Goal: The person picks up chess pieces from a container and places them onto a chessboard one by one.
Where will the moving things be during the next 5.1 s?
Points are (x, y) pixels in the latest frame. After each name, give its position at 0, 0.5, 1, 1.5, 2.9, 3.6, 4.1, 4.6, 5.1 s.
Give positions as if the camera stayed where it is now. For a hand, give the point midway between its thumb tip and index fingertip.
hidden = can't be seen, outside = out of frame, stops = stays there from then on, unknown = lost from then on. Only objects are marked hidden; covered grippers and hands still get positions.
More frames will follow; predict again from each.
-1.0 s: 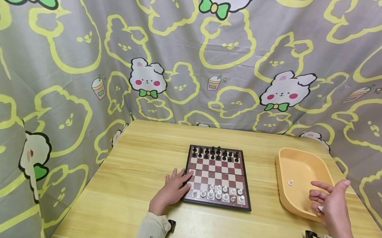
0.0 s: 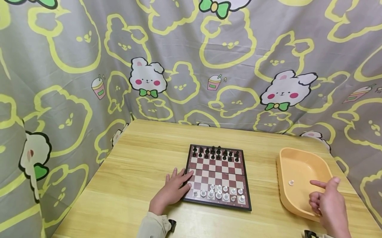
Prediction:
white chess pawn: (318, 204) (316, 199) (318, 187) (320, 181) (347, 183) (329, 179) (323, 179) (318, 177) (258, 165)

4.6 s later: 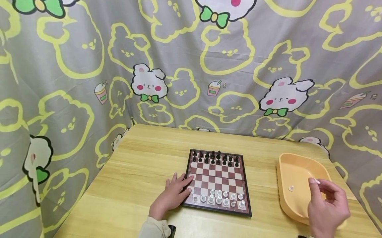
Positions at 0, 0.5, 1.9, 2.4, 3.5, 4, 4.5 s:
white chess pawn: (317, 181) (257, 169) (204, 190) stops
right hand: (319, 181) (259, 170) (203, 194) (204, 188) (289, 181) (287, 188) unknown

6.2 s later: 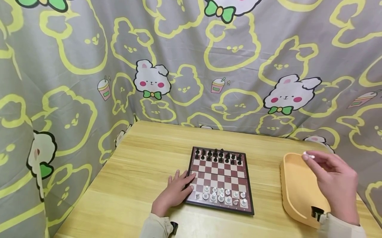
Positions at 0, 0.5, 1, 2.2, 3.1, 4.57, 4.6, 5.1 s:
white chess pawn: (309, 155) (313, 152) (235, 163) (199, 187) stops
right hand: (309, 155) (315, 151) (237, 165) (198, 189) (198, 191) (307, 207) (306, 209) (294, 218)

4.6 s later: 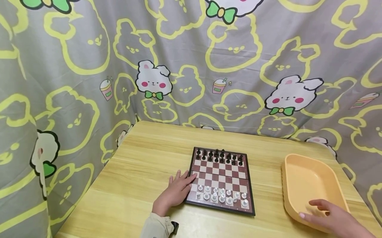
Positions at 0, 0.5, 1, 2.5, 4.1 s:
white chess pawn: hidden hidden hidden (307, 196) (371, 196)
right hand: (307, 210) (296, 219) unknown

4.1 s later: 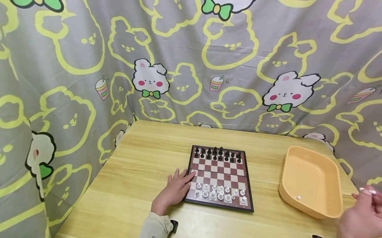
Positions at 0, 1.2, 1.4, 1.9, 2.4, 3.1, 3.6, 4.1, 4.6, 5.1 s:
white chess pawn: (368, 190) (252, 145) (245, 137) (216, 140) (197, 160) (192, 183) stops
right hand: (372, 191) (256, 147) (247, 138) (216, 139) (195, 162) (190, 184) (191, 186) (191, 186) (189, 187) (200, 176)

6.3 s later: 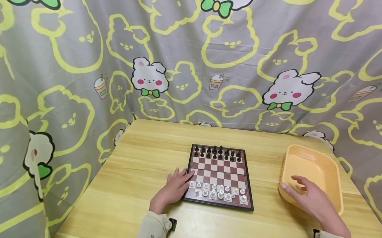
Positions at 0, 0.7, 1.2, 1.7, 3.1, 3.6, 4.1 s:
small white chess piece: hidden hidden (297, 194) hidden (372, 191) (361, 193) (349, 191)
right hand: (291, 182) (285, 197) (287, 192) (313, 178) (379, 191) (369, 190) (353, 190)

